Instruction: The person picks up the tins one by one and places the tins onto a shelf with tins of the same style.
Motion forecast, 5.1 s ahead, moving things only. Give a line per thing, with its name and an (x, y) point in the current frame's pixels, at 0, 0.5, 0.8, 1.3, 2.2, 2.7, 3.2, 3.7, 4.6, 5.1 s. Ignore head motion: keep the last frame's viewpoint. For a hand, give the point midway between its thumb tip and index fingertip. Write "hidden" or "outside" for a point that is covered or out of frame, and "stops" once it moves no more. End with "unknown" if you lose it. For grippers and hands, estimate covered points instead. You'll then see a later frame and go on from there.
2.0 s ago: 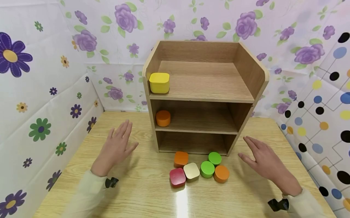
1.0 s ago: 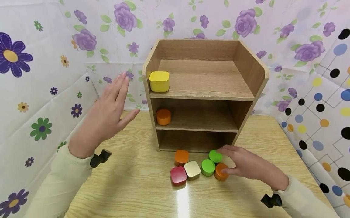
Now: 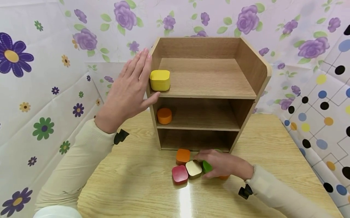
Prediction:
gold square tin: (194, 170) (194, 170) (194, 170) (193, 169) (200, 164) (201, 152) (199, 130) (189, 99) (182, 79) (182, 82)
right hand: (195, 167) (193, 168) (192, 168) (192, 167) (198, 163) (200, 150) (199, 128) (191, 99) (183, 80) (181, 81)

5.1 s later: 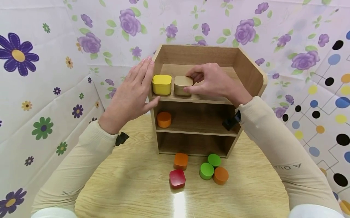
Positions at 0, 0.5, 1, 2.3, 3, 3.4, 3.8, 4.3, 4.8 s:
right hand: (183, 86) (186, 81) (195, 81) (189, 142) (185, 156) (183, 159) (182, 159) stops

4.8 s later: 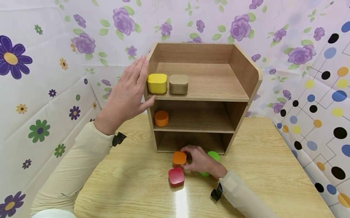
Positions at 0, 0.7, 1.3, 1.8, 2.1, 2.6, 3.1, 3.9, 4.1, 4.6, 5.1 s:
orange square tin: (180, 159) (183, 160) (188, 160) (195, 157) (197, 148) (202, 124) (203, 98) (202, 79) (200, 82) stops
right hand: (179, 158) (182, 159) (187, 159) (194, 155) (196, 146) (202, 122) (203, 97) (202, 78) (201, 81) stops

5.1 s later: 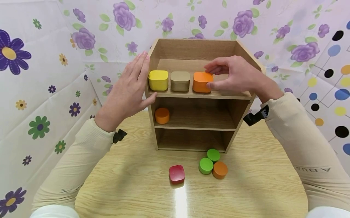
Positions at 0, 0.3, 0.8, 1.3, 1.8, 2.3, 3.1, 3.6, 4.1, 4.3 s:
right hand: (203, 79) (206, 72) (207, 84) (196, 118) (186, 145) (181, 162) (176, 171) stops

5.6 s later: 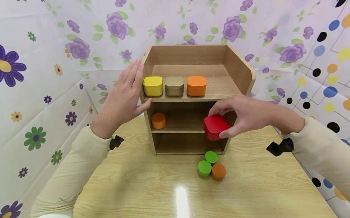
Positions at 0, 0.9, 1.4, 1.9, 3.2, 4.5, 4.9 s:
red square tin: (216, 127) (224, 88) (225, 81) (222, 84) stops
right hand: (212, 127) (221, 90) (221, 81) (218, 84) (220, 80) (227, 149) (222, 166)

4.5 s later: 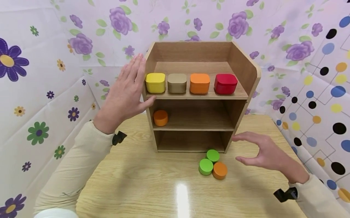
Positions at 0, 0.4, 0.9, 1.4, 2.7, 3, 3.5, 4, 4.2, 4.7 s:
orange round tin: (220, 171) (220, 171) (220, 171) (220, 171) (208, 175) (198, 169) (188, 151) (180, 132) (179, 128) (176, 120)
right hand: (230, 148) (224, 165) (220, 168) (217, 169) (206, 174) (197, 168) (187, 150) (180, 133) (179, 129) (176, 121)

